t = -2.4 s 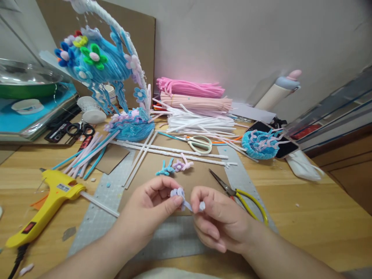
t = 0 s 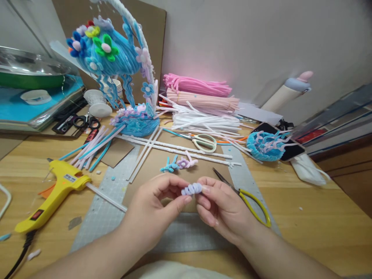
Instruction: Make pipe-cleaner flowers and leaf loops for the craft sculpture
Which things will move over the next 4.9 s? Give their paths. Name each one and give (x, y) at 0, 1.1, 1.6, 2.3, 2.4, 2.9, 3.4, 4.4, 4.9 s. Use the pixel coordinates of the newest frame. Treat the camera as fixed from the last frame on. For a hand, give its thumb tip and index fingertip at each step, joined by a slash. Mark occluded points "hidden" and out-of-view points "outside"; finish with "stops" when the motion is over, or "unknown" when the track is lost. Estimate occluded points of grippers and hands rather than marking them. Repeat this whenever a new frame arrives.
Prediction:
lavender pipe-cleaner flower: (192, 189) (190, 191) (191, 200) (188, 188) (187, 193) (182, 191) (185, 192) (182, 200) (184, 208)
left hand: (190, 195)/(190, 190) (190, 194)/(186, 191) (195, 204)/(188, 202) (193, 195)/(183, 188) (195, 200)/(186, 185) (191, 197)/(184, 195) (192, 195)/(184, 194) (200, 202)/(192, 203) (189, 212)/(192, 218)
right hand: (199, 185)/(202, 195) (201, 191)/(200, 192) (194, 193)/(197, 194) (186, 199)/(186, 214) (187, 203)/(190, 218) (199, 203)/(203, 216) (209, 202)/(219, 212) (203, 185)/(200, 199) (199, 189)/(200, 205)

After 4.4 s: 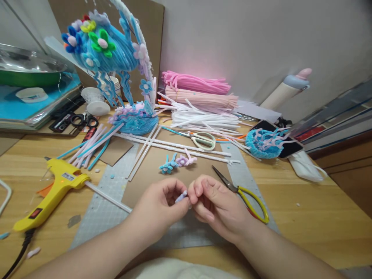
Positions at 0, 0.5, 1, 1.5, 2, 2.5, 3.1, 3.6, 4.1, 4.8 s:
lavender pipe-cleaner flower: (181, 197) (183, 205) (180, 212) (180, 205) (185, 190) (181, 192) (182, 194) (181, 193) (181, 194) (186, 193)
left hand: (199, 199)/(191, 200) (188, 209)/(191, 215) (182, 216)/(184, 221) (186, 210)/(183, 214) (194, 193)/(187, 191) (193, 193)/(185, 198) (190, 194)/(186, 199) (188, 193)/(183, 200) (192, 199)/(184, 200) (193, 197)/(190, 195)
right hand: (202, 182)/(199, 195) (198, 186)/(199, 202) (193, 195)/(198, 211) (196, 188)/(201, 205) (193, 204)/(189, 182) (188, 198)/(183, 190) (188, 200)/(186, 200) (193, 197)/(188, 197) (192, 201)/(192, 207) (193, 200)/(197, 208)

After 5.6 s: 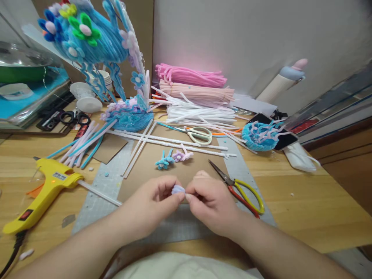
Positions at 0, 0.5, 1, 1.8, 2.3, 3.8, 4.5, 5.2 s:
lavender pipe-cleaner flower: (178, 190) (183, 184) (180, 188) (177, 188) (180, 193) (178, 182) (192, 211) (193, 214)
scissors with red and yellow handles: (231, 182) (231, 182) (231, 182) (231, 182) (231, 182) (230, 183) (217, 206) (210, 211)
left hand: (187, 193)/(180, 204) (185, 185)/(182, 191) (186, 193)/(180, 202) (187, 191)/(178, 204) (188, 196)/(185, 208) (190, 187)/(184, 190) (198, 218)/(188, 222) (197, 215)/(186, 220)
right hand: (188, 197)/(191, 206) (189, 190)/(193, 201) (187, 195)/(193, 203) (188, 199)/(188, 209) (188, 199)/(192, 205) (238, 200)/(235, 191) (201, 243)/(212, 195) (192, 238)/(215, 209)

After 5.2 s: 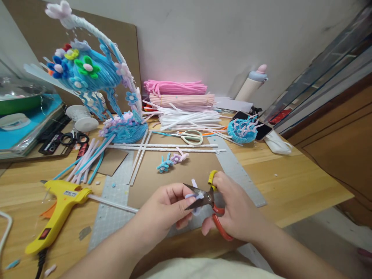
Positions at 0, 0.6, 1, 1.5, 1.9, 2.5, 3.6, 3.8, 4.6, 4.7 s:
lavender pipe-cleaner flower: (196, 198) (192, 195) (193, 192) (183, 188) (171, 175) (176, 178) (179, 184) (183, 187) (182, 183) (181, 182)
scissors with red and yellow handles: (210, 198) (213, 202) (231, 171) (223, 164) stops
left hand: (198, 197)/(191, 206) (194, 191)/(186, 204) (200, 194)/(195, 201) (189, 189)/(191, 193) (178, 171)/(173, 178) (183, 176)/(179, 181) (183, 179)/(184, 186) (187, 184)/(186, 188) (189, 184)/(184, 185) (189, 184)/(184, 185)
right hand: (199, 223)/(213, 196) (197, 216)/(217, 214) (225, 176)/(235, 182) (195, 184)/(186, 180) (187, 180)/(183, 186) (180, 181)/(183, 185) (184, 184)/(188, 185) (185, 181)/(189, 185) (195, 187)/(182, 179) (196, 189)/(181, 181)

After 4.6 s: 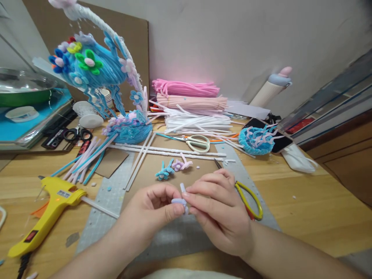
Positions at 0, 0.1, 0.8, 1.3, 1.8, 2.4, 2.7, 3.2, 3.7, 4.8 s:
lavender pipe-cleaner flower: (181, 202) (179, 202) (182, 207) (185, 210) (181, 193) (183, 205) (180, 192) (183, 195) (180, 191) (182, 189)
left hand: (189, 206)/(183, 205) (189, 206)/(183, 205) (186, 203)/(183, 206) (190, 210)/(185, 210) (182, 188)/(178, 198) (188, 203)/(179, 210) (188, 199)/(181, 196) (188, 199)/(185, 199) (179, 197)/(183, 201) (189, 199)/(184, 204)
right hand: (196, 208)/(181, 200) (196, 212)/(179, 202) (190, 200)/(184, 194) (187, 198)/(187, 203) (185, 202)/(184, 191) (191, 211)/(191, 213) (184, 197)/(188, 195) (186, 195)/(191, 201) (183, 193)/(183, 207) (184, 194)/(184, 194)

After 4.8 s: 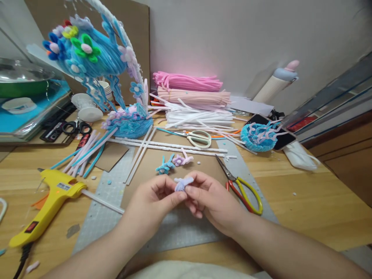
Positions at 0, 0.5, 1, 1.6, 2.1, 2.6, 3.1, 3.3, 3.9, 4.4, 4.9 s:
lavender pipe-cleaner flower: (183, 184) (186, 182) (184, 185) (183, 188) (185, 194) (187, 201) (189, 204) (190, 207) (181, 190) (183, 183) (184, 186)
left hand: (190, 194)/(185, 198) (185, 189)/(185, 191) (175, 189)/(176, 194) (177, 193)/(181, 198) (178, 196)/(182, 199) (179, 200)/(183, 204) (180, 200)/(181, 205) (181, 203)/(184, 205) (179, 187)/(174, 188) (182, 186)/(180, 188) (174, 191)/(177, 196)
right hand: (184, 188)/(185, 188) (186, 182)/(184, 196) (187, 188)/(190, 202) (183, 190)/(183, 202) (184, 192)/(185, 200) (186, 198)/(187, 199) (185, 199)/(188, 201) (185, 203)/(188, 204) (189, 195)/(188, 198) (191, 194)/(183, 194) (192, 190)/(193, 192)

